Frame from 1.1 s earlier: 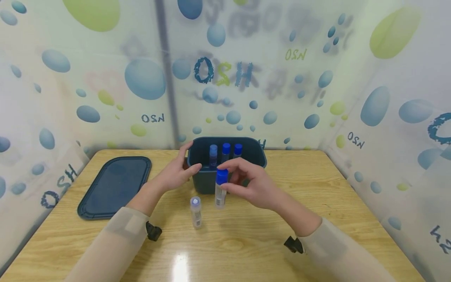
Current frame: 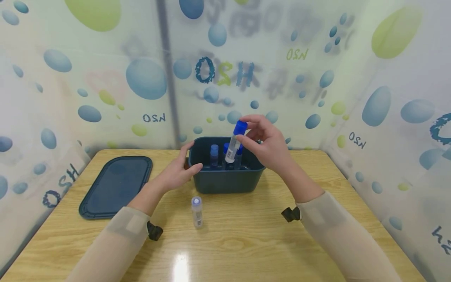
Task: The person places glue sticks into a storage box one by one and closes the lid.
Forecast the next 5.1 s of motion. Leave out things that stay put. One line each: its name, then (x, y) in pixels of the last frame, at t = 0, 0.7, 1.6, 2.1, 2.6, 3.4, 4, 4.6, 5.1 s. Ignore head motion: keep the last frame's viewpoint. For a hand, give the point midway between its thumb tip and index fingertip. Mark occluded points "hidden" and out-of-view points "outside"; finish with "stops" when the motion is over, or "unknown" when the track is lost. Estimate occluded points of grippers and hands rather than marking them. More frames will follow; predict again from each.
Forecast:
glue stick with blue cap: (235, 143) (231, 150) (213, 157) (212, 160) (214, 161) stops
right hand: (236, 130) (228, 138) (208, 148) (206, 153) (208, 157) (207, 159) (207, 154) (212, 140) (202, 162)

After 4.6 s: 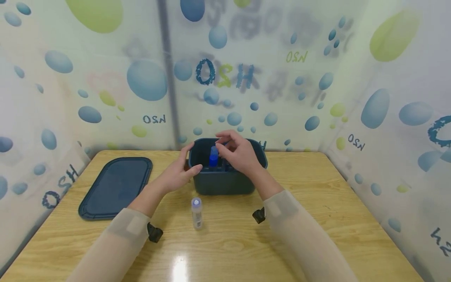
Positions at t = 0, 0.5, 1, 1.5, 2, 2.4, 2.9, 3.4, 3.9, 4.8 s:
glue stick with clear cap: (197, 213) (197, 213) (197, 213) (197, 213) (197, 213) (199, 213) (211, 201) (226, 186) (238, 167) (248, 145)
right hand: (212, 141) (202, 163) (194, 196) (193, 205) (192, 206) (194, 206) (208, 193) (224, 176) (238, 156) (247, 134)

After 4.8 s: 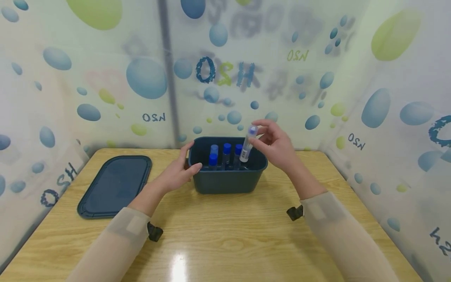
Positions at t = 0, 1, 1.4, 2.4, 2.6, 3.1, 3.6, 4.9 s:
glue stick with clear cap: (248, 144) (230, 153) (228, 156) (227, 161) stops
right hand: (247, 133) (227, 144) (225, 148) (224, 157) (224, 157) (223, 159) (224, 158) (228, 145)

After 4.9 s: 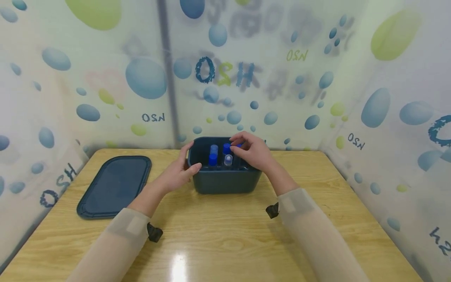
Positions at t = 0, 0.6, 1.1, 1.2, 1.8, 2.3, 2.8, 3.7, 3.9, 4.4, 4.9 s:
left hand: (193, 153) (194, 153) (194, 153) (194, 153) (194, 153) (191, 151) (160, 161) (80, 195) (81, 197) (80, 198) (75, 197)
right hand: (228, 145) (251, 149) (258, 153) stops

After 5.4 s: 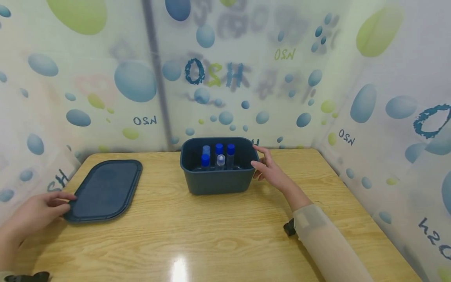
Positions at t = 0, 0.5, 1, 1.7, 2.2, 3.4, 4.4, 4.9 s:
dark blue storage box lid: (104, 190) (103, 188) (106, 184) (122, 166) (136, 151) (183, 124) (214, 128) (218, 135)
left hand: (68, 203) (70, 196) (75, 187) (87, 172) (103, 155) (156, 121) (190, 127) (190, 137)
right hand: (250, 153) (249, 153) (250, 153) (250, 153) (250, 153) (249, 155) (252, 128) (248, 135)

